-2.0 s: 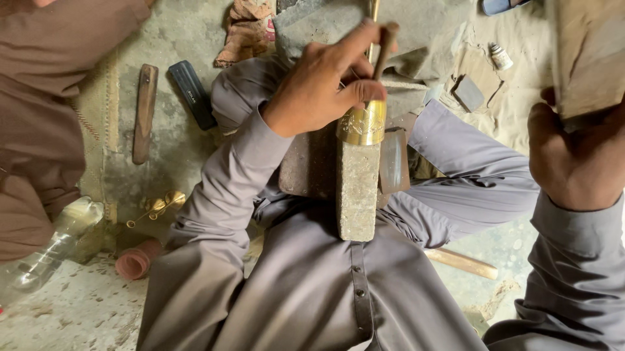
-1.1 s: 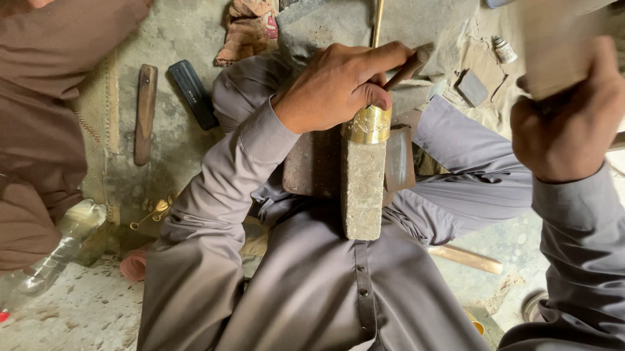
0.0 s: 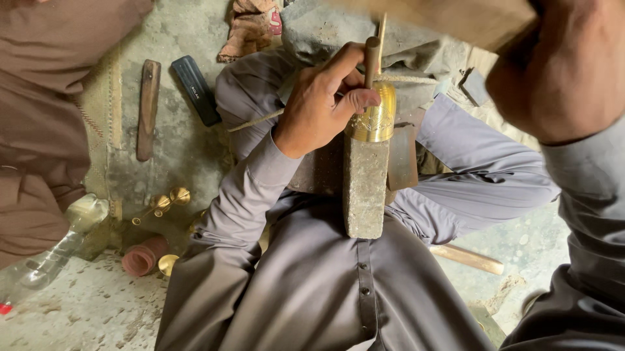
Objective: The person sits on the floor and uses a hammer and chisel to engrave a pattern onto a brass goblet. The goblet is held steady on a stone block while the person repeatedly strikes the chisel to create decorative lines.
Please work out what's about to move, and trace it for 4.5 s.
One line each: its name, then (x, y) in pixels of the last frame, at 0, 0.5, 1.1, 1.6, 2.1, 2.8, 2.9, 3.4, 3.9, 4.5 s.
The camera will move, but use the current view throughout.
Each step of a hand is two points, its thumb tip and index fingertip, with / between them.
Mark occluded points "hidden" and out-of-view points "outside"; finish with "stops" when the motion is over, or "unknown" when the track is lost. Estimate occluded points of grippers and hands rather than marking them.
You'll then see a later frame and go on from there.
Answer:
wooden mallet stick: (459, 18) (439, 22) (448, 14) (445, 38) (487, 65) (466, 36) (494, 31) (472, 25) (441, 29) (492, 85)
metal chisel: (371, 64) (350, 64) (353, 67) (380, 79) (395, 81) (393, 71) (387, 70) (367, 75) (372, 75) hidden
left hand: (383, 94)/(371, 62) (371, 87)/(351, 74) (376, 90)/(354, 78) (391, 103)/(380, 67) (400, 106)/(397, 73) (401, 101)/(391, 63) (398, 100)/(386, 64) (388, 101)/(366, 78) (389, 96)/(370, 73) (389, 83)/(379, 49)
right hand: (520, 48)/(505, 23) (536, 55)/(522, 16) (530, 39)/(514, 28) (551, 61)/(539, 36) (540, 102)/(550, 91) (550, 75)/(547, 43) (551, 73)/(543, 40) (548, 67)/(528, 30) (551, 67)/(540, 37) (544, 118)/(570, 98)

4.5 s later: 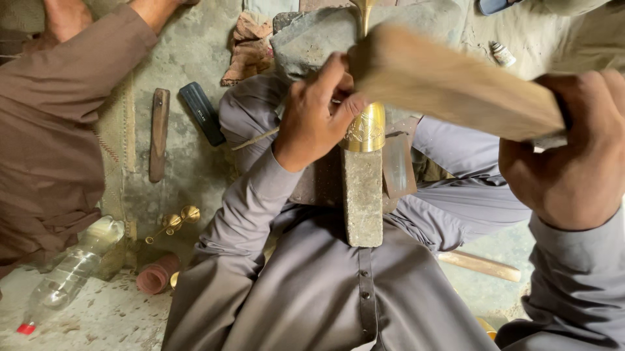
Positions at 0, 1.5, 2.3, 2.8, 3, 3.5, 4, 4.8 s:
wooden mallet stick: (469, 86) (562, 80) (547, 68) (515, 58) (435, 53) (495, 51) (509, 47) (412, 43)
metal chisel: hidden (406, 88) (401, 85) (395, 84) (391, 86) (392, 78) (386, 76) (384, 84)
left hand: (373, 91)/(362, 60) (398, 116)/(403, 77) (398, 113)/(396, 74) (398, 112)/(387, 78) (398, 110)/(386, 77) (398, 109)/(383, 78) (394, 106)/(379, 77) (392, 107)/(377, 79)
right hand: (523, 113)/(541, 92) (495, 109)/(518, 94) (496, 95)/(515, 69) (493, 91)/(505, 69) (494, 82)/(496, 54) (496, 78)/(506, 49) (497, 68)/(509, 36) (504, 63)/(497, 40)

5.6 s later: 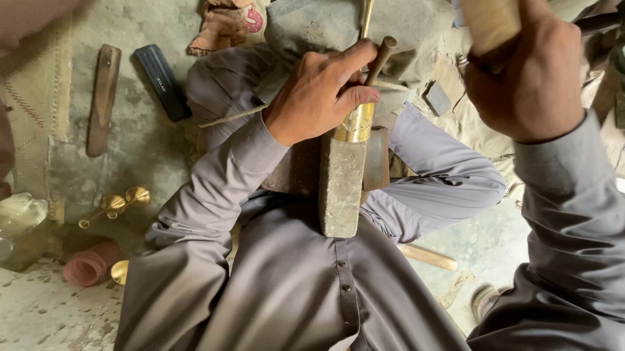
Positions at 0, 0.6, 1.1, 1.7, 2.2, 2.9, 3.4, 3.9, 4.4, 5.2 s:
wooden mallet stick: (491, 24) (468, 8) (463, 7) outside outside (390, 6) outside outside outside (400, 1)
metal chisel: (378, 64) (377, 62) (375, 55) (370, 59) (362, 53) (361, 61) (355, 57) (351, 55) (351, 60) (350, 68)
left hand: (384, 98)/(367, 66) (385, 96)/(367, 66) (385, 89)/(369, 58) (382, 88)/(366, 56) (375, 84)/(362, 49) (374, 85)/(358, 49) (372, 84)/(354, 56) (369, 80)/(350, 56) (367, 83)/(351, 61) (364, 90)/(351, 67)
right hand: (487, 57)/(477, 22) (497, 25)/outside (533, 28)/outside (520, 22)/outside (517, 14)/outside outside (535, 6)/outside (526, 1)/outside (505, 5)/outside (519, 18)/outside

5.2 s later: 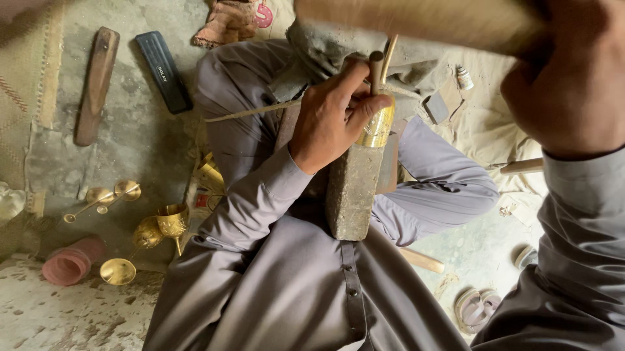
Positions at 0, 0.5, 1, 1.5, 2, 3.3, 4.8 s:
wooden mallet stick: (435, 20) (433, 21) (538, 29) (524, 23) (492, 21) (566, 144) (484, 66)
metal chisel: (376, 77) (373, 73) (371, 74) (369, 77) (364, 77) (428, 99) (420, 90)
left hand: (390, 100)/(374, 75) (390, 101)/(371, 76) (388, 99)/(370, 74) (387, 101)/(370, 75) (384, 100)/(364, 85) (430, 120)/(440, 86) (428, 114)/(426, 93)
right hand: (539, 54)/(541, 3) (537, 55)/outside (528, 46)/(552, 4) (525, 48)/(499, 6) (528, 55)/(508, 20) (516, 154)/(539, 140) (538, 121)/(553, 102)

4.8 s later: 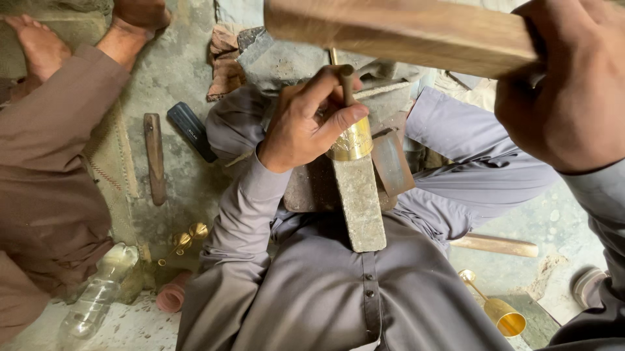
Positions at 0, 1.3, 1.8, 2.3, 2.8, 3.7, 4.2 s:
wooden mallet stick: (410, 35) (470, 10) (371, 41) (353, 56) (375, 20) (385, 75) (387, 57)
metal chisel: (348, 90) (344, 91) (339, 97) (333, 102) (326, 95) (347, 111) (347, 109)
left hand: (365, 110)/(358, 89) (357, 114)/(351, 84) (355, 117)/(348, 91) (350, 114)/(345, 88) (343, 112)/(342, 84) (362, 120)/(353, 99) (361, 123)/(355, 103)
right hand: (514, 69)/(513, 43) (488, 41)/(490, 10) (488, 45)/(467, 19) (452, 37)/(433, 5) (468, 51)/(445, 33) (489, 89)/(490, 35) (474, 81)/(468, 40)

